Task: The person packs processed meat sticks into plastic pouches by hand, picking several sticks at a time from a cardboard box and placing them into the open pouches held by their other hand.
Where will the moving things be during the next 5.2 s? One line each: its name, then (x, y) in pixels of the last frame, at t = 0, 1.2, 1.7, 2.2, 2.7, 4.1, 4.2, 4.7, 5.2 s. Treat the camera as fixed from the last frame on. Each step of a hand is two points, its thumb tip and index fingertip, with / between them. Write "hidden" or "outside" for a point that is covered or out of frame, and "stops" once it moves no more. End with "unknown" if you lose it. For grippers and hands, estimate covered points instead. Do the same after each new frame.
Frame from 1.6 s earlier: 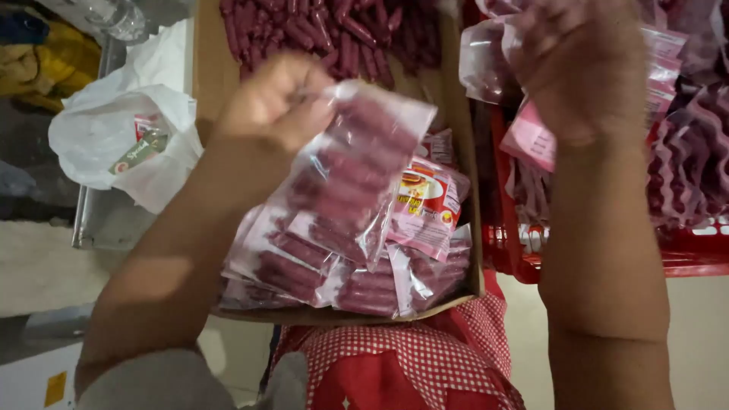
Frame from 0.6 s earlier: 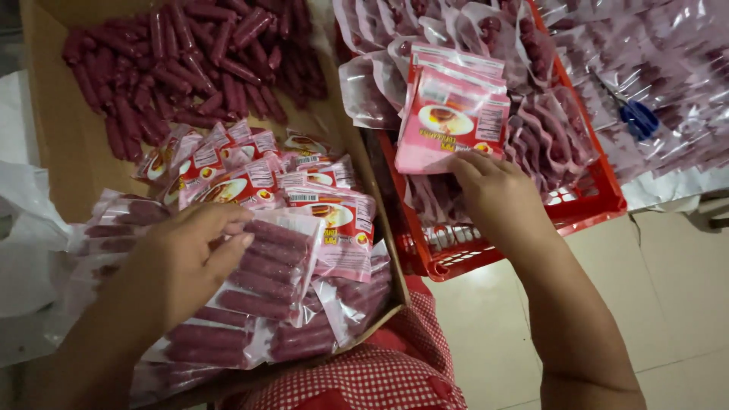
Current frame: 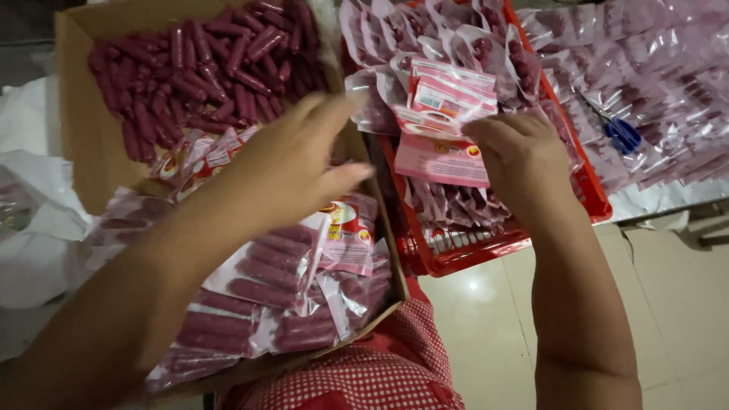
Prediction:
pink printed plastic pouch: (444, 146) (383, 64) (391, 51) (391, 59) (373, 91) (345, 113) (340, 116) (337, 124) (334, 141)
handful of red meat sticks: hidden hidden hidden hidden hidden (253, 92) (265, 103) (294, 139) (292, 146)
left hand: (367, 171)/(366, 97) (371, 87)/(357, 86) (362, 31)/(359, 42) (257, 100)/(243, 94) (246, 89)/(233, 79) (254, 90)/(273, 58) (262, 111)/(290, 72) (300, 130)/(327, 101) (304, 143)/(317, 115)
right hand: (477, 132)/(466, 129) (360, 66)/(371, 75) (391, 70)/(390, 46) (403, 58)/(401, 82) (394, 74)/(389, 67) (361, 88)/(348, 63) (355, 91)/(348, 70) (348, 88)/(336, 72) (326, 98)/(314, 97)

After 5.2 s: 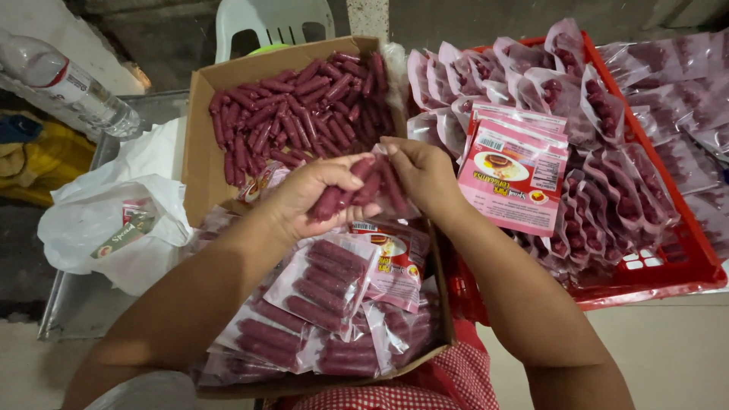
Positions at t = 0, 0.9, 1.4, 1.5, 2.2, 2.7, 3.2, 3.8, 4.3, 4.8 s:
pink printed plastic pouch: (394, 182) (382, 188) (388, 179) (394, 187) (403, 135) (419, 139) (453, 117) (428, 127) (421, 138) (434, 140)
handful of red meat sticks: (353, 188) (359, 189) (379, 159) (381, 156) (399, 139) (416, 136) (448, 114) (425, 125) (421, 135) (436, 140)
red meat stick: hidden hidden hidden hidden hidden hidden hidden (360, 112) (399, 128) hidden
left hand: (362, 187)/(378, 160) (377, 190)/(375, 158) (378, 137)/(384, 126) (402, 164)/(405, 158) (388, 167)/(419, 89) (404, 107)/(430, 102) (414, 213)/(389, 205) (347, 132)/(363, 111) (390, 152)/(384, 123) (422, 167)/(417, 154)
right hand: (388, 145)/(378, 143) (380, 149)/(374, 145) (400, 138)/(394, 161) (407, 141)/(394, 144) (417, 139)/(402, 134) (420, 152)/(409, 137) (477, 112)/(447, 96) (440, 135)/(441, 113) (458, 129)/(413, 103) (486, 105)/(422, 100)

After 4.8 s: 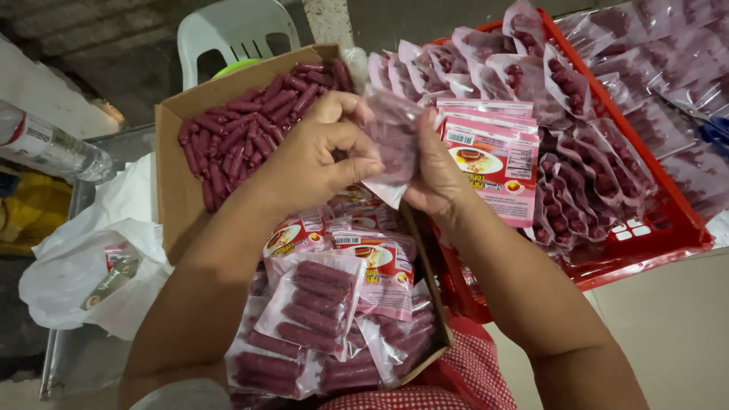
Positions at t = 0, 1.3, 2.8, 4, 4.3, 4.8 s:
pink printed plastic pouch: (391, 142) (353, 163) (176, 229) (143, 288) stops
pink printed plastic pouch: (490, 173) (490, 173) (490, 173) (490, 173) (475, 163) (458, 140)
handful of red meat sticks: (393, 142) (356, 163) (197, 223) (205, 276) (205, 276) hidden
left hand: (381, 173)/(376, 160) (312, 148)/(321, 90) (143, 209)/(130, 218) (196, 294)/(190, 276) (204, 297)/(198, 279) (252, 246)/(262, 203)
right hand: (436, 101)/(376, 103) (383, 139)/(369, 130) (391, 124)/(383, 114) (455, 222)/(454, 197) (478, 211)/(478, 215) (490, 127)/(475, 119)

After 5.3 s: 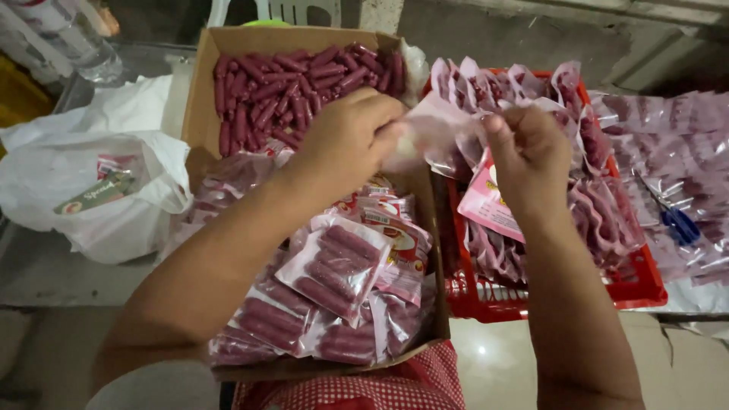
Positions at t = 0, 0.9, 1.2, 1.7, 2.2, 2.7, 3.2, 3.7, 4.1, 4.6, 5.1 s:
pink printed plastic pouch: (439, 131) (451, 132) (471, 114) (488, 112) (472, 111) (445, 137) (416, 149) (405, 155) (403, 147) (387, 172) (406, 169)
handful of red meat sticks: hidden hidden hidden hidden hidden hidden (323, 130) (365, 167) (377, 158) (382, 159) (401, 168)
left hand: (404, 133)/(403, 123) (446, 125)/(439, 121) (445, 93)/(442, 99) (363, 119)/(325, 100) (358, 124)/(338, 100) (350, 117)/(344, 106) (337, 122)/(338, 105) (391, 175)/(401, 156) (400, 139)/(401, 150) (393, 159)/(390, 144) (397, 176)/(404, 158)
right hand: (492, 118)/(492, 120) (458, 97)/(451, 124) (478, 115)/(477, 106) (501, 111)/(497, 120) (486, 110)/(474, 124) (462, 121)/(458, 114) (434, 141)/(431, 123) (418, 144)/(414, 127) (391, 148)/(387, 135) (408, 144)/(395, 148) (422, 137)/(408, 144)

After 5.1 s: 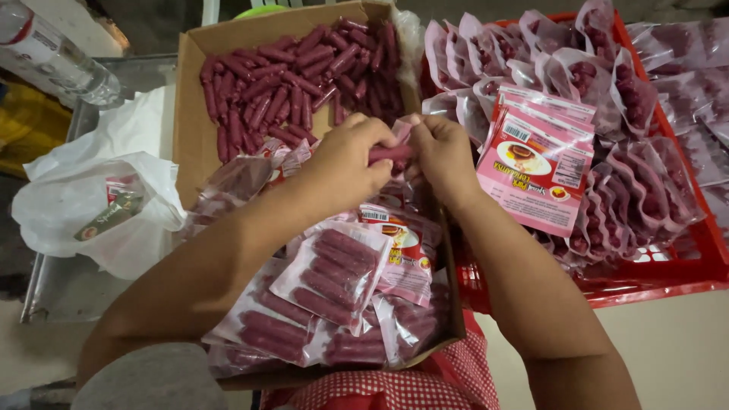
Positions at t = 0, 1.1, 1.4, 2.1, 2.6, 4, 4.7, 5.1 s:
pink printed plastic pouch: (401, 154) (420, 129) (421, 133) (400, 142) (426, 126) (412, 140) (403, 136) (395, 126)
handful of red meat sticks: (391, 156) (418, 140) (419, 145) (397, 159) (419, 133) (412, 154) (404, 150) (396, 146)
red meat stick: hidden (359, 138) (360, 92) hidden hidden hidden hidden hidden
left hand: (386, 166)/(392, 145) (351, 139)/(356, 141) (360, 97)/(361, 72) (389, 149)/(402, 138) (410, 102)/(428, 81) (357, 93)/(373, 61) (372, 106)/(359, 61) (365, 63)/(378, 77)
right hand: (411, 117)/(399, 127) (438, 101)/(421, 110) (439, 104)/(423, 108) (458, 94)/(449, 81) (433, 123)/(417, 121) (435, 110)/(402, 110) (438, 104)/(402, 108) (432, 106)/(401, 104)

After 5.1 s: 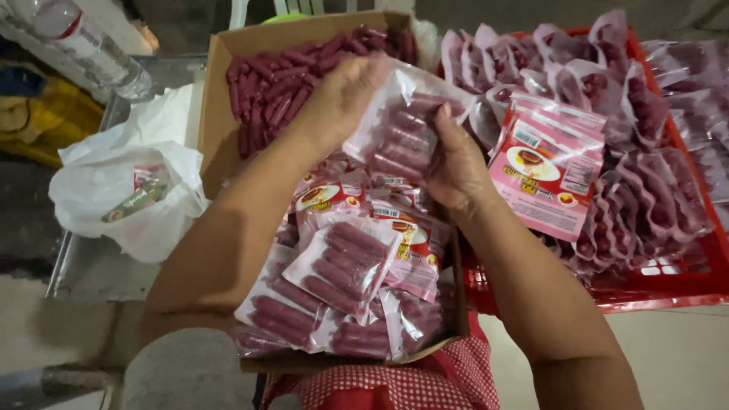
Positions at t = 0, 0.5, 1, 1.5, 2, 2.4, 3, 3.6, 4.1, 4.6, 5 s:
pink printed plastic pouch: (404, 120) (302, 130) (250, 207) (274, 195) (274, 195) hidden hidden hidden hidden hidden hidden
pink printed plastic pouch: (543, 177) (543, 177) (543, 177) (543, 177) (533, 185) (529, 189) (451, 74) (397, 90) (486, 71) stops
handful of red meat sticks: (404, 137) (298, 149) (251, 209) (276, 196) (276, 196) hidden hidden hidden hidden hidden hidden
left hand: (380, 62)/(392, 79) (299, 106)/(293, 105) (220, 206)/(217, 189) (263, 194)/(261, 172) (387, 190)/(392, 176) (488, 182)/(495, 109) (411, 85)/(404, 80) (391, 69)/(387, 75) (381, 142)/(372, 139) (363, 132)/(352, 125) (369, 102)/(369, 98)
right hand: (442, 108)/(413, 106) (420, 122)/(406, 109) (548, 89)/(554, 69) (532, 230)/(522, 197) (534, 219)/(533, 204) (557, 150)/(563, 156) (508, 51)/(453, 69) (403, 66)/(407, 90) (504, 70)/(495, 53) (503, 78)/(498, 85) (500, 73)/(485, 66)

